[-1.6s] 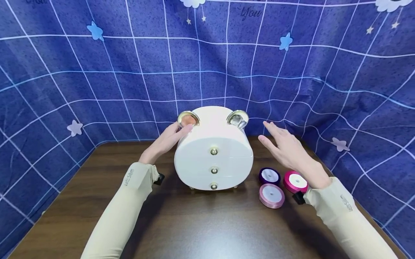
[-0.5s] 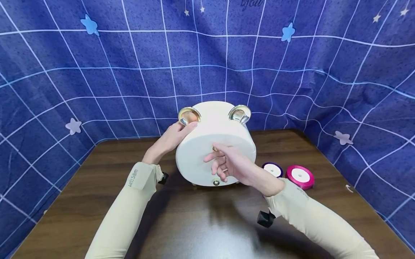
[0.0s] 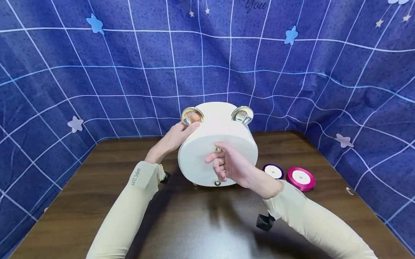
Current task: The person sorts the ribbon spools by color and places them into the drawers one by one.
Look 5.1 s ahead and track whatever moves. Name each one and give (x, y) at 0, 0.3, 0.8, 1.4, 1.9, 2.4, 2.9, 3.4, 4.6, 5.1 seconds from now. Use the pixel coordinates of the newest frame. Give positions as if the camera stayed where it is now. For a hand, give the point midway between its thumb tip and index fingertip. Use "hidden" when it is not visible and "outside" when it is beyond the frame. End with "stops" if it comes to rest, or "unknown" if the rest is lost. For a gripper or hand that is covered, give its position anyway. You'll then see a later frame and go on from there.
dark purple ribbon spool: (273, 172) (273, 172) (273, 172) (273, 172) (273, 172) (273, 172) (271, 171) (271, 166) (261, 140) (242, 142)
white arch-topped drawer: (218, 147) (219, 149) (220, 158) (222, 170) stops
right hand: (207, 152) (208, 156) (211, 169) (212, 185) (217, 202) (267, 153) (261, 169) (258, 163) (247, 135) (227, 140)

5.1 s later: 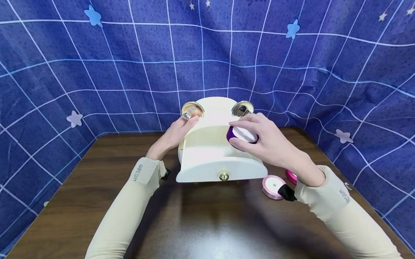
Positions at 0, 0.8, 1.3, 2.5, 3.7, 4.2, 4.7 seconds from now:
dark purple ribbon spool: (243, 137) (223, 153) (223, 153) (223, 153) (223, 153) hidden hidden
white arch-topped drawer: (222, 166) (222, 166) (222, 166) (221, 160) (219, 149) (218, 144) (219, 141)
right hand: (227, 135) (215, 136) (224, 186) (213, 175) (210, 159) (210, 153) (210, 147)

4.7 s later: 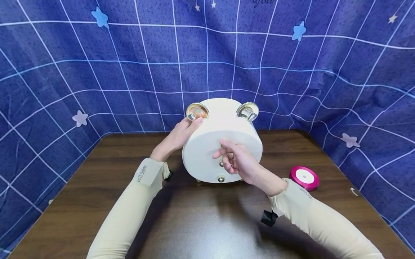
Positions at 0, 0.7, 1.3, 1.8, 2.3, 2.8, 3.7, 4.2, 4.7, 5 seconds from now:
white rectangular drawer: (221, 162) (224, 160) (223, 162) (224, 166) (225, 170) (227, 177) (227, 185) stops
right hand: (214, 149) (213, 168) (212, 166) (214, 173) (215, 181) (216, 190) (217, 202) (229, 210) unknown

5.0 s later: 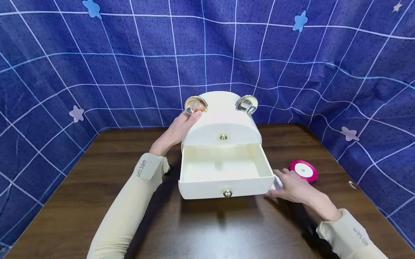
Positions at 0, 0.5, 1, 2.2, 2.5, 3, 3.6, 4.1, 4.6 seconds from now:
light pink ribbon spool: (278, 184) (278, 180) (278, 169) (277, 147) (270, 147) (256, 149) (238, 154) (229, 159) (225, 162)
right hand: (265, 183) (265, 178) (267, 168) (265, 145) (258, 145) (243, 147) (225, 154) (217, 158) (214, 161)

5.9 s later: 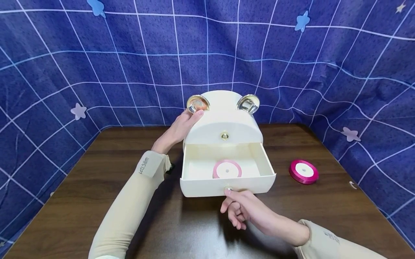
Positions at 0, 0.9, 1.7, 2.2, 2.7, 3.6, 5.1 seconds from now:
white rectangular drawer: (227, 179) (227, 178) (226, 172) (226, 166) (225, 162) (223, 156) (223, 154)
right hand: (219, 202) (219, 194) (218, 187) (218, 179) (218, 172) (214, 163) (214, 175)

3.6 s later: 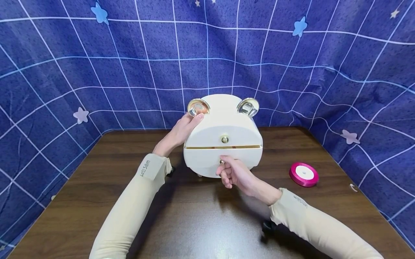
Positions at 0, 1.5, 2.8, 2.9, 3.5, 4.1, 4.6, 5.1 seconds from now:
white round-bottomed drawer: (219, 173) (222, 172) (224, 188) (225, 189) (226, 194) stops
right hand: (215, 165) (214, 177) (217, 202) (217, 204) (218, 211) (229, 195) (278, 144) (286, 165)

